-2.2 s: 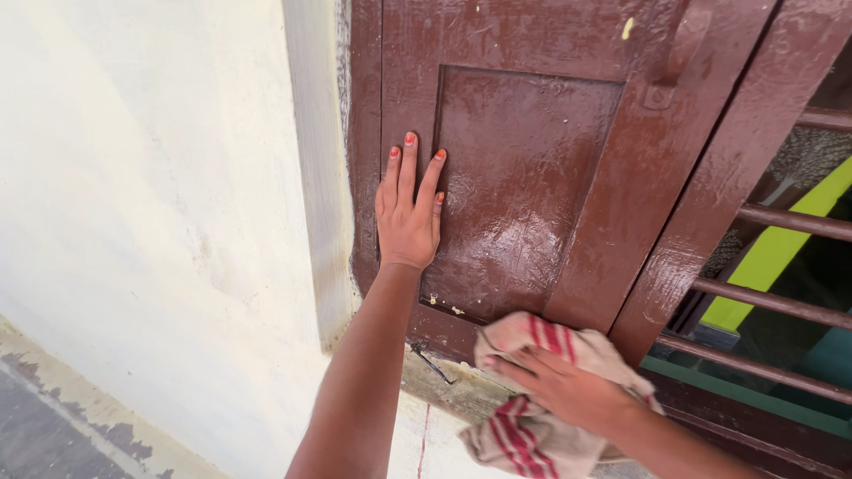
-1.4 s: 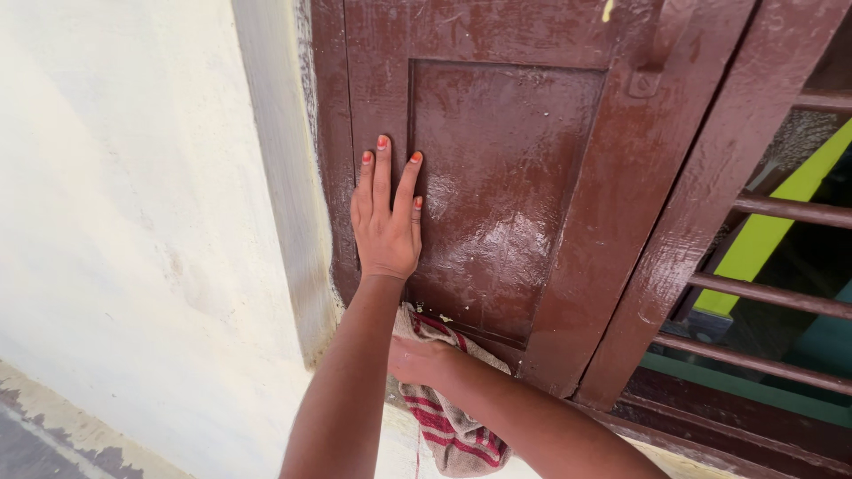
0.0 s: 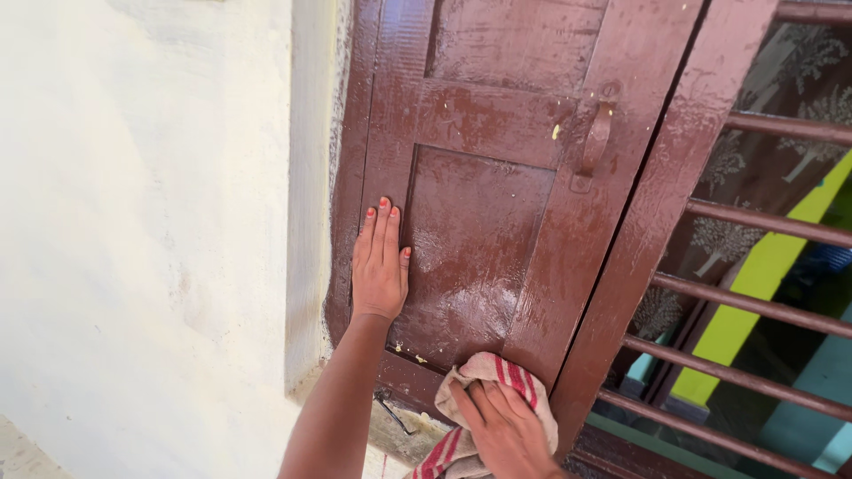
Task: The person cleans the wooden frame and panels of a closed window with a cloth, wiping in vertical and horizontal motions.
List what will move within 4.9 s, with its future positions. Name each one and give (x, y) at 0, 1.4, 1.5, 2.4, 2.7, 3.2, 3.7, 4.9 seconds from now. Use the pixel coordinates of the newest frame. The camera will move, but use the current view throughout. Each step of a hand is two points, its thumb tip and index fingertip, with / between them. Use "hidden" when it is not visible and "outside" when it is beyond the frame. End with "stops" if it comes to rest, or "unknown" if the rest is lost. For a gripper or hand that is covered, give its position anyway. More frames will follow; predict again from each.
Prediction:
beige cloth with red stripes: (482, 406) (465, 261) (465, 273) (446, 215) (437, 196) (499, 229) (483, 232) (422, 197)
left hand: (403, 245)/(392, 208) (407, 344)/(424, 290) (407, 348)/(417, 293) (382, 289)/(371, 244) (376, 284)/(360, 245) (383, 237)/(353, 199) (390, 227)/(358, 195) (397, 228)/(365, 195)
right hand: (473, 414)/(457, 376) (460, 219)/(514, 180) (463, 235)/(494, 188) (412, 120)/(430, 80) (408, 124)/(408, 80) (498, 148)/(506, 90) (489, 122)/(519, 104) (400, 81)/(410, 70)

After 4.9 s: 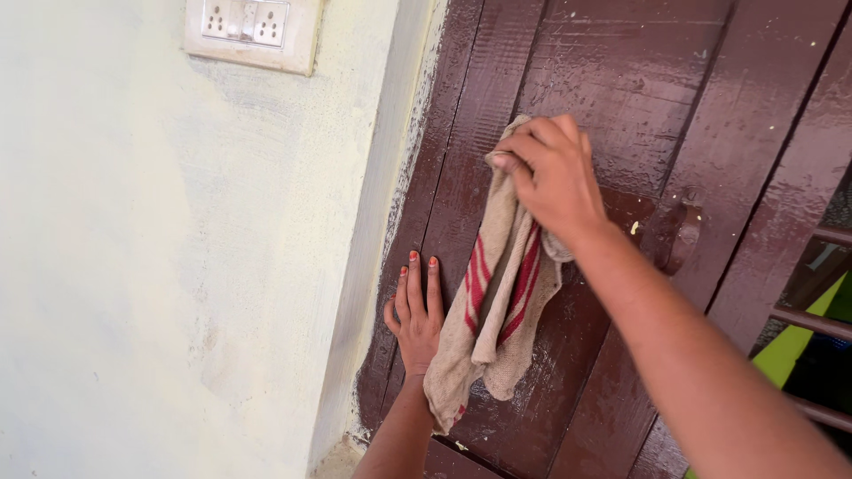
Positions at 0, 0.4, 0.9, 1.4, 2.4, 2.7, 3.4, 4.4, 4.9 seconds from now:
beige cloth with red stripes: (503, 273) (502, 277) (552, 295) (588, 310) outside outside (730, 379) (723, 315) (718, 329)
left hand: (459, 298)/(430, 262) (445, 295)/(429, 261) (461, 300)/(431, 264) (464, 298)/(438, 261) (505, 313)/(477, 275) (650, 426)/(619, 411) (594, 275)/(583, 249) (638, 293)/(593, 247) (624, 298)/(595, 252)
right hand: (492, 161)/(499, 151) (475, 212)/(498, 152) (569, 233)/(592, 181) (597, 211)/(638, 182) (652, 455)/(663, 398) (733, 392)/(741, 359) (650, 291)/(727, 213) (665, 220)/(714, 188) (664, 258)/(690, 210)

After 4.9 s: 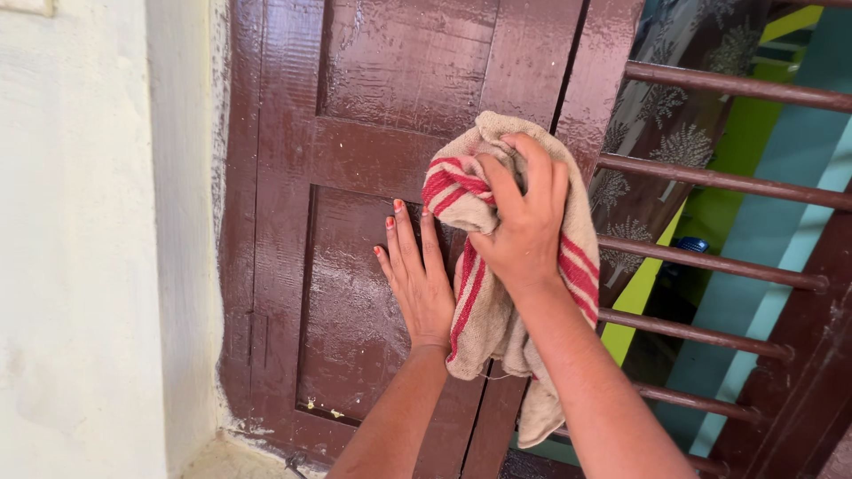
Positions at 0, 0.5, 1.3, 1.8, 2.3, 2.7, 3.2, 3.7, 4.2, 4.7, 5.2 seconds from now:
beige cloth with red stripes: (513, 266) (502, 308) (594, 309) (554, 296) (517, 356) (433, 276) (511, 376) (541, 299) (500, 419) (542, 367) (538, 433)
left hand: (453, 250)/(422, 208) (458, 259)/(421, 212) (452, 256)/(426, 214) (450, 249)/(424, 207) (453, 255)/(420, 212) (450, 263)/(420, 230) (443, 256)/(418, 217) (441, 249)/(420, 209) (446, 249)/(427, 210) (444, 253)/(426, 213) (440, 255)/(424, 217)
right hand: (471, 208)/(483, 160) (459, 230)/(477, 215) (532, 272)/(509, 214) (514, 264)/(512, 200) (472, 331)/(471, 266) (373, 237)/(446, 181) (494, 337)/(499, 258) (537, 241)/(518, 183) (484, 366)/(518, 328) (572, 273)/(638, 246) (552, 388)/(555, 342)

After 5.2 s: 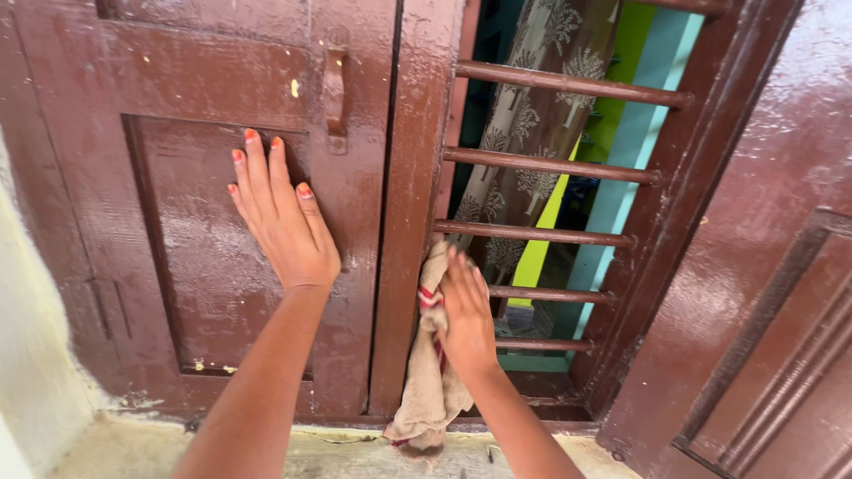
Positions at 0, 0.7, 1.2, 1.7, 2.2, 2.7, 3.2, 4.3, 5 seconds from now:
beige cloth with red stripes: (433, 353) (462, 372) (472, 312) (322, 201) (315, 217) (321, 221) (355, 200) (335, 22) (314, 7)
left hand: (299, 186)/(274, 142) (292, 190)/(269, 145) (287, 189)/(260, 142) (307, 189)/(266, 144) (104, 143)/(26, 65) (94, 135)/(28, 56) (58, 134)/(18, 64) (29, 10)/outside outside
right hand: (445, 309)/(443, 265) (512, 300)/(518, 294) (515, 245)/(497, 231) (275, 133)/(304, 37) (279, 141)/(268, 72) (281, 160)/(275, 100) (351, 153)/(369, 90) outside outside

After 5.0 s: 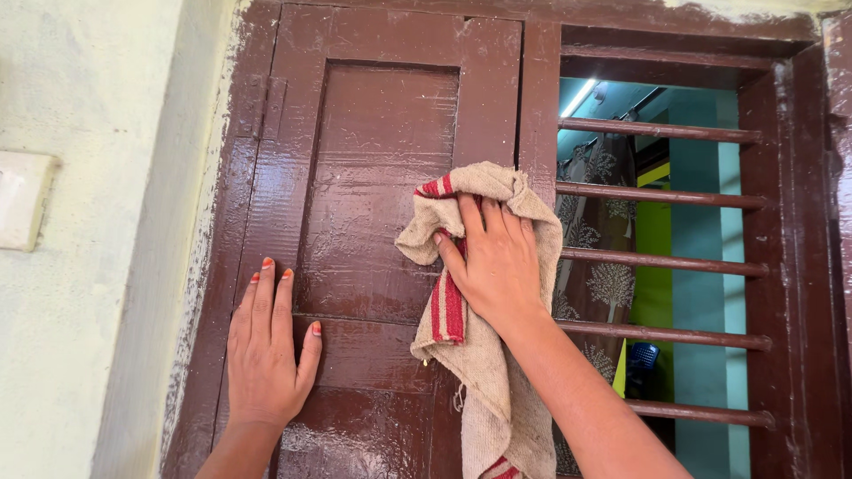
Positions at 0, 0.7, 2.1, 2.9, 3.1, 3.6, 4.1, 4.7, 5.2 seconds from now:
beige cloth with red stripes: (493, 313) (480, 310) (394, 237) (449, 227) (453, 243) (453, 229) (460, 214) (449, 215) (478, 188)
left hand: (313, 324)/(283, 272) (346, 213)/(327, 170) (334, 184)/(317, 133) (335, 181)/(316, 135) (334, 181)/(315, 134) (334, 179)/(313, 133) (331, 180)/(311, 135) (326, 181)/(304, 132) (323, 175)/(306, 129)
right hand: (438, 239)/(466, 191) (434, 217)/(451, 166) (352, 133)/(360, 91) (435, 96)/(469, 51) (442, 125)/(481, 84) (435, 124)/(472, 80) (442, 99)/(480, 53) (437, 99)/(482, 55) (454, 47)/(507, 0)

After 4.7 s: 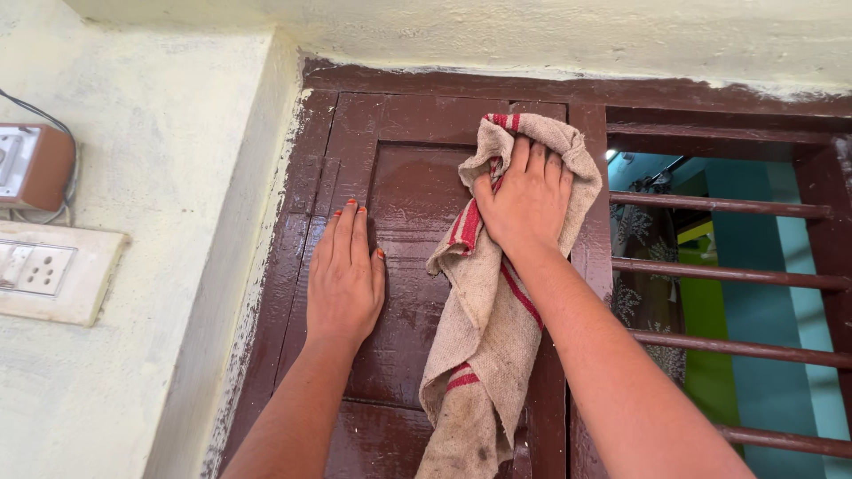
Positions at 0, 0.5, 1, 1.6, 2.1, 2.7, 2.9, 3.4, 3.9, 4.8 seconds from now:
beige cloth with red stripes: (495, 286) (523, 258) (467, 236) (537, 220) (436, 224) (387, 263) (390, 307) (392, 394) (395, 390) (434, 360)
left hand: (375, 251)/(358, 206) (373, 246)/(360, 204) (365, 248)/(362, 204) (355, 256)/(358, 210) (367, 249)/(356, 204) (358, 262)/(335, 216) (341, 251)/(336, 230) (321, 310)/(303, 266) (350, 298)/(330, 252) (357, 300)/(336, 256)
right hand: (483, 176)/(526, 136) (498, 129)/(547, 88) (409, 126)/(433, 83) (538, 99)/(571, 74) (394, 112)/(403, 86) (316, 164)/(309, 145) (324, 206)/(319, 187) (322, 311)/(308, 278) (359, 270)/(359, 229) (402, 251)/(396, 220)

